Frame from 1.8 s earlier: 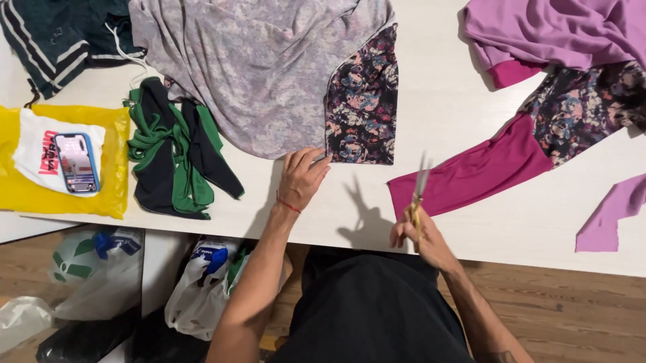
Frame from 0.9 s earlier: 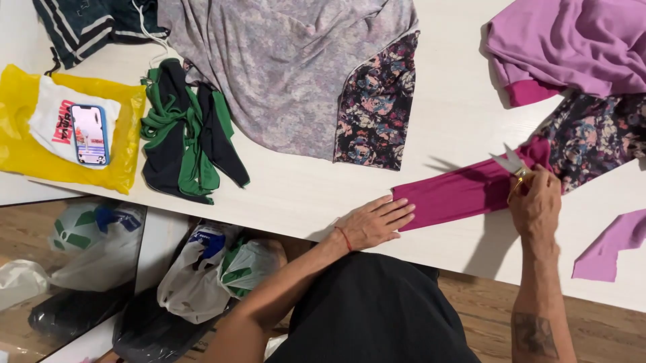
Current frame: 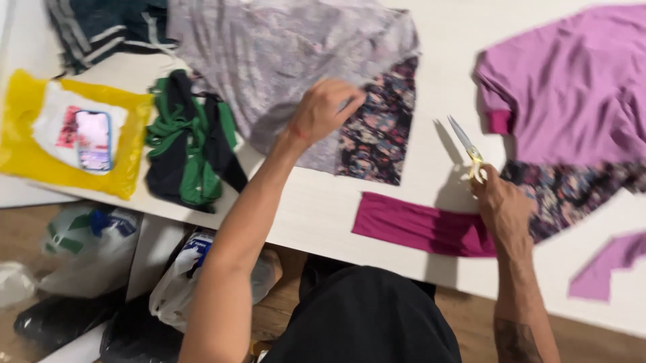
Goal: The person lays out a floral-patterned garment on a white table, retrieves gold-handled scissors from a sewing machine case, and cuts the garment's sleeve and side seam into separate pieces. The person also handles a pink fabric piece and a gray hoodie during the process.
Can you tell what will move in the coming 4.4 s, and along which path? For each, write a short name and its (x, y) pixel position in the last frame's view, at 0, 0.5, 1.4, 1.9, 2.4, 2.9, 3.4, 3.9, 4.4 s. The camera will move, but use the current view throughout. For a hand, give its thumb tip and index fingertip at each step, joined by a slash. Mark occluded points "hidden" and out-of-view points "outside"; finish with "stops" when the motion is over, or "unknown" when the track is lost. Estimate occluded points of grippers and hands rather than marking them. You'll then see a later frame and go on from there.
gold-handled scissors: (472, 156) (459, 148) (471, 123) stops
floral garment with pale gray reverse side: (301, 76) (301, 76) (312, 83) (323, 63) (339, 33) (324, 51) (311, 43) (307, 65) (314, 58)
pink top with floral panel and magenta cuffs: (575, 136) (548, 133) stops
left hand: (365, 102)/(362, 100) outside/(379, 3) (355, 59)/(356, 37) (357, 62)/(369, 66) outside (316, 114)/(306, 84) (295, 151)/(272, 128) (321, 118)/(313, 105) (371, 58)/(359, 40)
right hand: (474, 185)/(483, 174) (473, 172)/(483, 162) (358, 127)/(368, 122) (346, 155)/(351, 119) (349, 153)/(356, 123) (418, 53)/(427, 63) (402, 25)/(418, 16) (406, 84)/(414, 81) (398, 80)/(403, 84)

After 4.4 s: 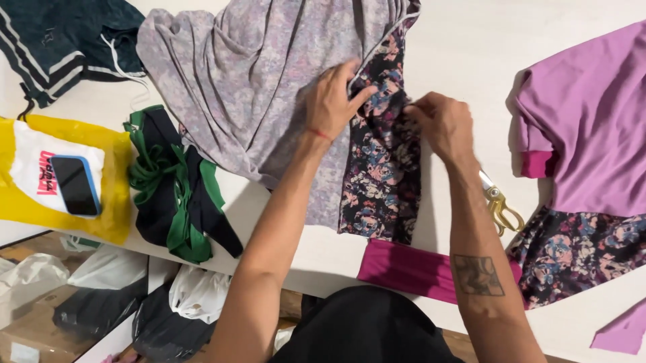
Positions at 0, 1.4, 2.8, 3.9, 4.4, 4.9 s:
left hand: (374, 86)/(359, 61) (369, 212)/(361, 165) (411, 78)/(434, 74) (396, 149)/(403, 121) (407, 192)/(404, 140) (380, 298)/(388, 292)
right hand: (408, 109)/(414, 111) (401, 168)/(411, 159) (350, 230)/(358, 178) (400, 137)/(408, 107) (425, 198)/(428, 181) (453, 278)/(460, 271)

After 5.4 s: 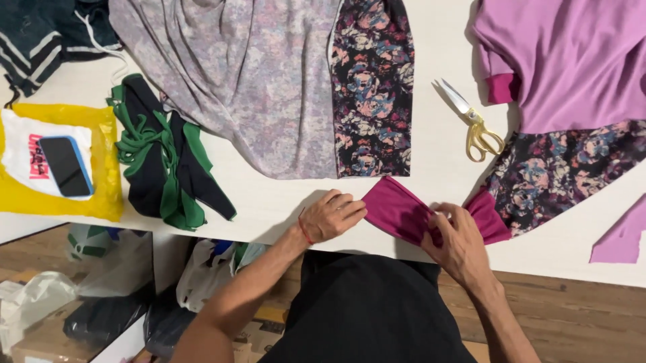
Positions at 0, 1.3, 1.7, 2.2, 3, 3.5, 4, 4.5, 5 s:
gold-handled scissors: (472, 120) (472, 120) (472, 120) (472, 120) (472, 120) (465, 122) (443, 139) (481, 183) (367, 221)
pink top with floral panel and magenta cuffs: (565, 106) (541, 128) (543, 127) (545, 131) (553, 127) (544, 130) stops
left hand: (363, 216)/(364, 211) (366, 195)/(352, 186) (371, 219)/(372, 203) (372, 218)/(368, 199) (373, 215)/(368, 198) (373, 215)/(367, 198) (372, 214)/(367, 197) (363, 210)/(362, 199) (353, 181)/(354, 179)
right hand: (422, 231)/(433, 227) (405, 211)/(418, 199) (402, 206)/(404, 189) (416, 192)/(411, 179) (499, 132)/(478, 129) (472, 150)/(489, 149) (444, 158)/(451, 116) (453, 213)/(450, 216) (371, 236)/(358, 257)

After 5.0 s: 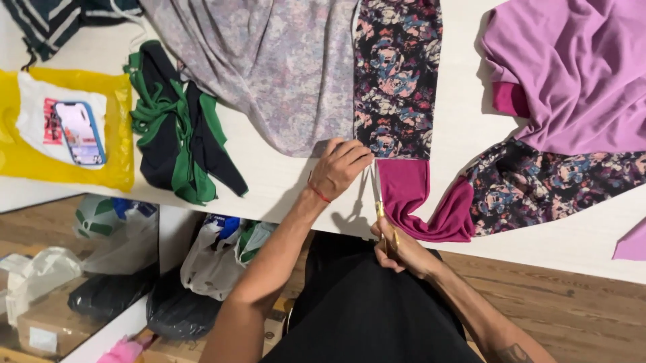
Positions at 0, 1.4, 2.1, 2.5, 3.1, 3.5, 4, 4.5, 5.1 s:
gold-handled scissors: (380, 205) (380, 190) (379, 188) (378, 189) (379, 187) (379, 185) (377, 184) (378, 179) (375, 170)
right hand: (384, 218)/(368, 240) (374, 206)/(365, 210) (374, 207)/(366, 206) (373, 207)/(367, 206) (375, 205)/(367, 209) (374, 205)/(368, 210) (370, 204)/(370, 215) (375, 199)/(374, 213) (370, 193)/(372, 206)

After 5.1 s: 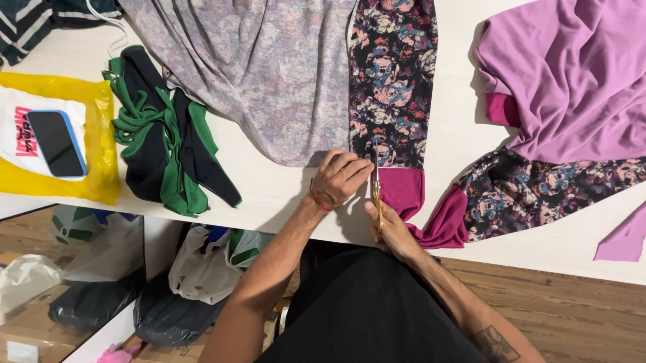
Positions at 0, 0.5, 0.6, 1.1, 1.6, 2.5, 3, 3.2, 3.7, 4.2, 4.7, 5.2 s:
gold-handled scissors: (376, 189) (376, 184) (377, 183) (376, 177) (377, 173) (377, 165) (375, 163) (377, 158) (377, 153) (377, 146) (377, 138) (378, 131)
left hand: (369, 169)/(371, 166) (368, 170)/(371, 167) (369, 171)/(371, 168) (369, 170)/(370, 167) (369, 171)/(369, 168) (362, 184)/(364, 176) (360, 183)/(361, 179) (355, 186)/(360, 183) (352, 189)/(361, 182) (352, 192)/(352, 188) (355, 189)/(352, 187) (362, 194)/(352, 190)
right hand: (367, 203)/(369, 216) (365, 201)/(369, 214) (367, 199)/(370, 214) (366, 190)/(364, 200) (362, 188)/(366, 200) (367, 174)/(367, 191) (362, 173)/(363, 189) (367, 169)/(365, 186) (364, 161)/(366, 180) (368, 153)/(367, 174) (365, 147)/(368, 165) (369, 141)/(370, 158)

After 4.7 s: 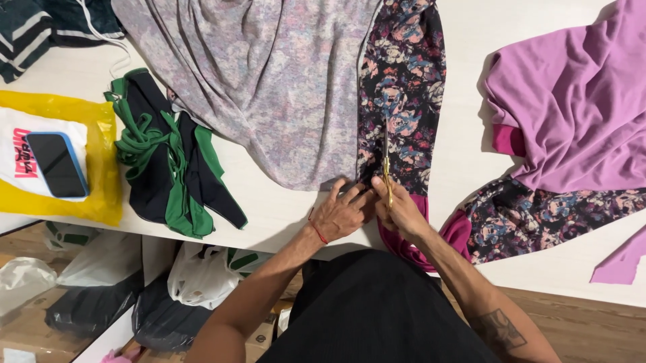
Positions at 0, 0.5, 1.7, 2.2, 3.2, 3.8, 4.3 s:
gold-handled scissors: (387, 167) (387, 160) (464, 218) (487, 225) (438, 197) (453, 173) (469, 137)
floral garment with pale gray reverse side: (297, 85) (297, 85) (295, 89) (307, 94) (356, 104) (355, 98) (351, 97)
pink top with floral panel and magenta cuffs: (571, 149) (571, 149) (571, 149) (571, 149) (604, 141) stops
left hand: (363, 213)/(359, 211) (369, 218)/(360, 214) (362, 193)/(366, 188) (399, 215)/(400, 203) (390, 196)/(392, 189) (396, 186)/(393, 180) (390, 158)/(383, 156)
right hand: (375, 177)/(376, 193) (379, 170)/(379, 186) (472, 248)/(472, 255) (498, 247)/(505, 259) (433, 189)/(440, 181) (430, 179)/(444, 168) (435, 141)/(457, 135)

